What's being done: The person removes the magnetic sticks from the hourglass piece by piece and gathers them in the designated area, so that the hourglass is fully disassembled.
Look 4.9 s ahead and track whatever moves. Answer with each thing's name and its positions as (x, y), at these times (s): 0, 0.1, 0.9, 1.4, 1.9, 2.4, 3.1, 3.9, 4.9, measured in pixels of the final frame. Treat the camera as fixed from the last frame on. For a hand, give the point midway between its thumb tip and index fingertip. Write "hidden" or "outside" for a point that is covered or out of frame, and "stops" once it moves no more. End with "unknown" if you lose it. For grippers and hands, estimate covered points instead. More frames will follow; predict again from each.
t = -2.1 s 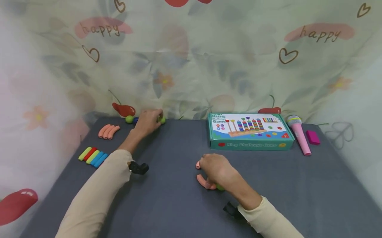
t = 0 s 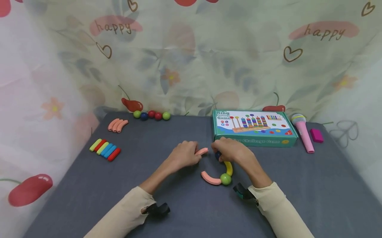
pink curved magnetic stick: (202, 151) (195, 149) (132, 125) (126, 125) stops
dark blue magnetic ball: (218, 155) (218, 156) (219, 156) (218, 156) (218, 155) (210, 155) (207, 153) (174, 114) (173, 117)
yellow curved magnetic stick: (229, 167) (229, 167) (229, 167) (229, 167) (229, 167) (222, 164) (221, 164) stops
pink curved magnetic stick: (209, 179) (209, 179) (209, 179) (209, 179) (209, 179) (210, 183) (212, 186) stops
left hand: (197, 154) (192, 151) (133, 129) (126, 127) (150, 132) (213, 154) (210, 154) (178, 115) (198, 131)
right hand: (217, 157) (217, 157) (217, 158) (217, 158) (213, 156) (218, 162) (223, 166) (223, 167) (219, 165)

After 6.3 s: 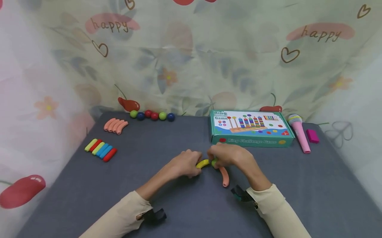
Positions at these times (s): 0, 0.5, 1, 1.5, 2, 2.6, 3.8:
yellow curved magnetic stick: (202, 163) (167, 142) (135, 127) (128, 125) stops
pink curved magnetic stick: (226, 177) (224, 177) (225, 178) (224, 177) (221, 177) (209, 174) hidden
left hand: (199, 167) (166, 146) (133, 134) (128, 133) (165, 151) (205, 176) unknown

